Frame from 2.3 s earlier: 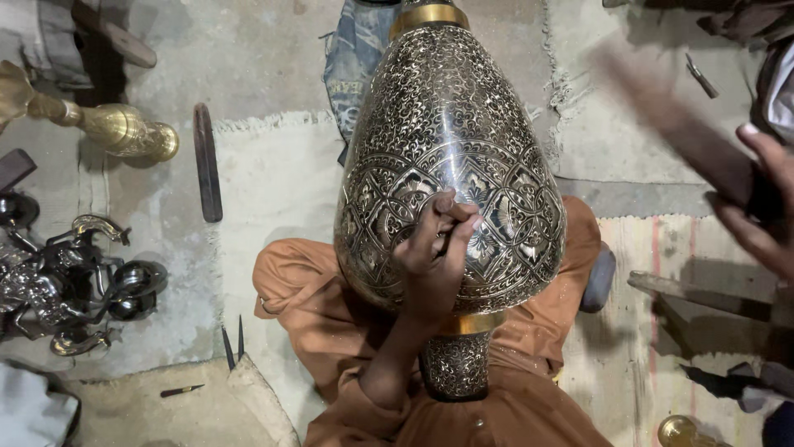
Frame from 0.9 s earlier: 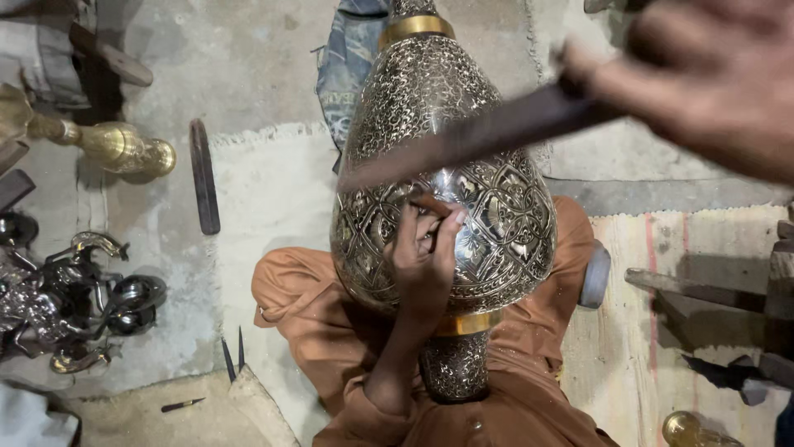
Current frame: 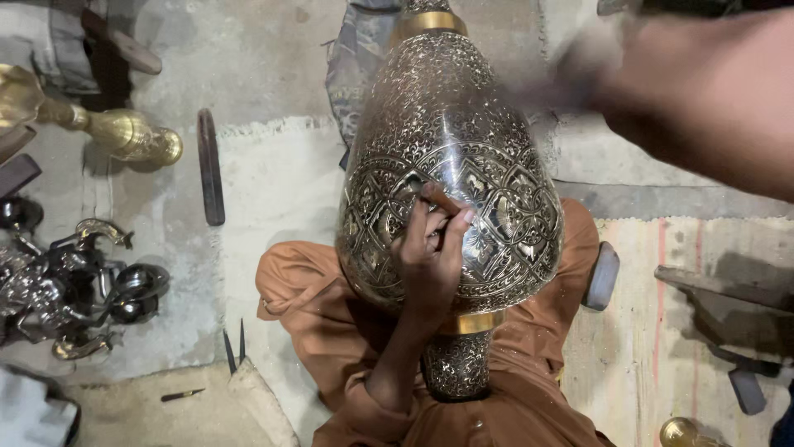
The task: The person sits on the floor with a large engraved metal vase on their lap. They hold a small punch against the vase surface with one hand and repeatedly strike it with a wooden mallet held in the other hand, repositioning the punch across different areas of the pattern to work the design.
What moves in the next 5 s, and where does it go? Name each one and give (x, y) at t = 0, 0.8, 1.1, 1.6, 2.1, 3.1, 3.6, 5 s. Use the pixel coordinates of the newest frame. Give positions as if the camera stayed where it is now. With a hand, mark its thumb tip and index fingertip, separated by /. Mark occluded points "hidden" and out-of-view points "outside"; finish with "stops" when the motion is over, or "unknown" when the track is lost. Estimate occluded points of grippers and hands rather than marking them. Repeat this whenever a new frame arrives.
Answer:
long dark wooden mallet: (533, 96) (552, 77) (527, 152) (503, 154) (581, 59) (505, 158) (514, 135) (628, 76)
small brown-handled punch: (443, 200) (445, 198) (448, 212) (444, 216) (447, 214) (450, 212) (455, 205) (451, 212)
left hand: (463, 212)/(453, 201) (464, 208)/(453, 185) (462, 217)/(458, 205) (460, 220)/(454, 217) (466, 223)/(461, 219) (466, 224)/(455, 216) (469, 220)/(462, 209) (467, 227)/(462, 213)
right hand: (613, 103)/(601, 55) (624, 117)/(599, 70) (623, 126)/(591, 81) (618, 120)/(571, 83) (595, 105)/(567, 68) (607, 139)/(552, 93) (616, 125)/(580, 80) (626, 120)/(575, 95)

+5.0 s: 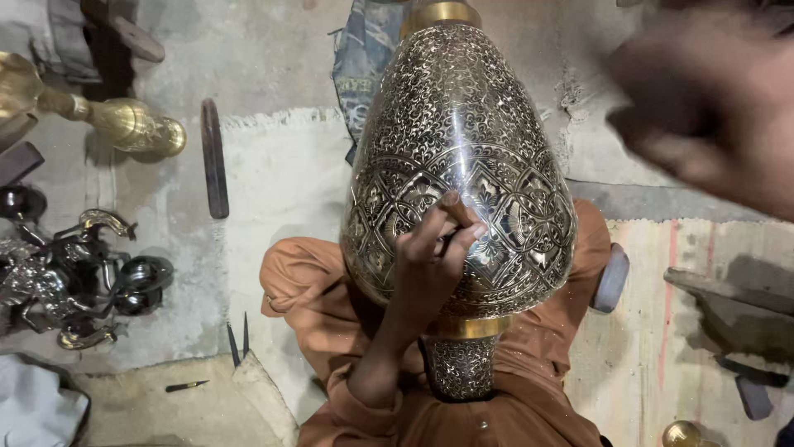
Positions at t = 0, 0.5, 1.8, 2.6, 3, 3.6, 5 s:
long dark wooden mallet: (651, 75) (660, 68) (535, 158) (650, 122) (664, 119) (733, 95) (656, 172)
small brown-handled punch: (459, 211) (461, 209) (468, 210) (474, 214) (476, 214) (479, 213) (260, 213)
left hand: (475, 227)/(471, 212) (473, 228)/(472, 218) (476, 230)/(478, 215) (477, 237)/(482, 207) (472, 234)/(483, 203) (473, 238)/(484, 209) (286, 222)/(267, 204)
right hand: (646, 121)/(594, 93) (619, 147)/(615, 89) (624, 162)/(620, 98) (638, 157)/(651, 136) (624, 156)/(643, 88) (637, 150)/(674, 88) (614, 226)/(635, 220)

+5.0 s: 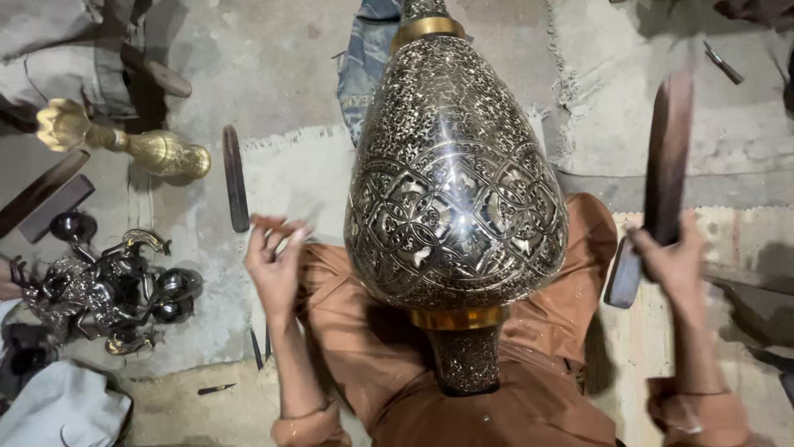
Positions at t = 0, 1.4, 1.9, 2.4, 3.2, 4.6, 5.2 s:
long dark wooden mallet: (667, 161) (607, 210) (599, 218) (645, 203) (728, 139) (584, 183) (579, 184)
small brown-handled punch: (277, 226) (343, 228) (472, 232) (489, 218) (489, 213) (497, 212) (493, 219)
left hand: (301, 233)/(284, 217) (358, 238)/(352, 225) (479, 256)/(484, 215) (487, 243)/(504, 203) (486, 238)/(501, 202) (494, 241)/(501, 211) (499, 241)/(510, 196)
right hand: (627, 220)/(650, 212) (571, 231)/(584, 233) (574, 241)/(586, 240) (666, 263)/(687, 213) (701, 210)/(749, 145) (672, 220)/(653, 165) (683, 229)/(655, 175)

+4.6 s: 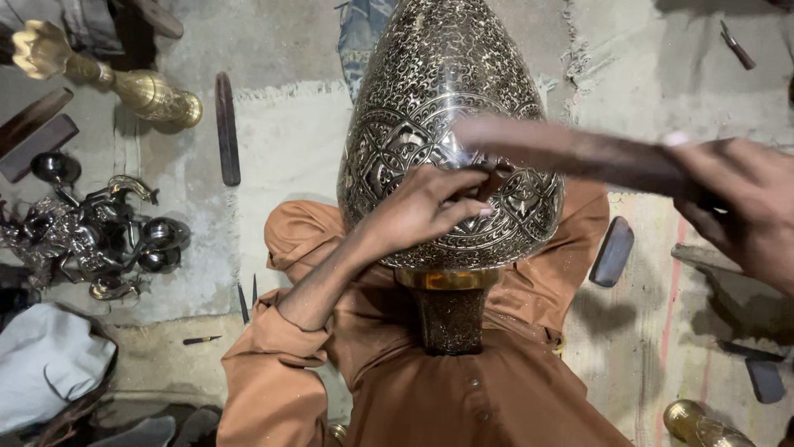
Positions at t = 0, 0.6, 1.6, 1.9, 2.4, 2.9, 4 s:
long dark wooden mallet: (583, 156) (578, 160) (673, 144) (679, 130) (673, 148) (650, 79) (565, 146)
left hand: (488, 210)/(497, 181) (492, 209)/(507, 165) (488, 202)/(490, 183) (488, 205)/(500, 168) stops
right hand: (665, 200)/(655, 141) (675, 212)/(654, 156) (677, 188)/(721, 100) (671, 199)/(691, 142) (661, 187)/(668, 130) (687, 168)/(706, 109) (657, 173)/(652, 135)

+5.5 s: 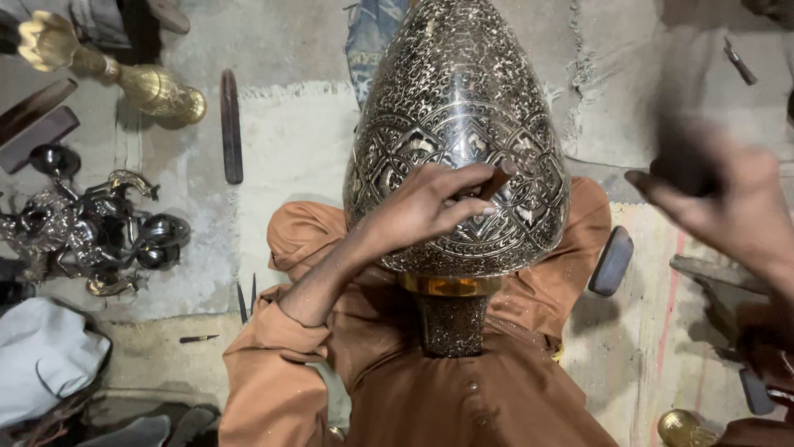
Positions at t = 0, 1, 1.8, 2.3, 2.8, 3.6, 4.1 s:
long dark wooden mallet: (685, 130) (711, 103) (724, 130) (613, 203) (612, 193) (717, 129) (588, 182)
small brown-handled punch: (498, 180) (502, 185) (511, 195) (513, 198) (516, 199) (514, 197) (495, 196)
left hand: (495, 209)/(505, 172) (488, 214)/(504, 181) (492, 223)/(519, 187) (492, 225)/(526, 187) (494, 224)/(517, 198) (486, 223)/(521, 188) (493, 222)/(526, 181)
right hand: (644, 189)/(672, 137) (627, 198)/(660, 156) (613, 203)/(657, 164) (616, 223)/(630, 189) (625, 226)/(647, 181) (634, 217)/(664, 193) (665, 216)/(664, 173)

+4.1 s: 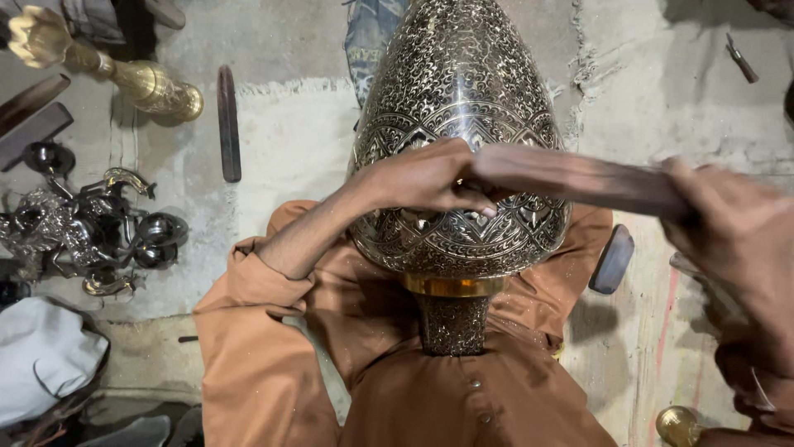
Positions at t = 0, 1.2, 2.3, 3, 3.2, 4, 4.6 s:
long dark wooden mallet: (589, 180) (750, 152) (670, 116) (717, 178) (627, 161) (647, 129) (700, 139)
small brown-handled punch: (496, 195) (504, 176) (490, 167) (479, 214) (476, 214) (474, 215) (481, 212)
left hand: (495, 221)/(528, 180) (482, 209)/(506, 169) (476, 198)/(494, 166) (484, 232)/(493, 201) (479, 229)/(485, 203) (473, 231)/(479, 207) (476, 229)/(489, 203)
right hand: (666, 214)/(666, 172) (686, 169)/(734, 138) (659, 171)/(704, 120) (611, 264)/(620, 247) (637, 232)/(681, 187) (623, 230)/(642, 182) (609, 226)/(647, 174)

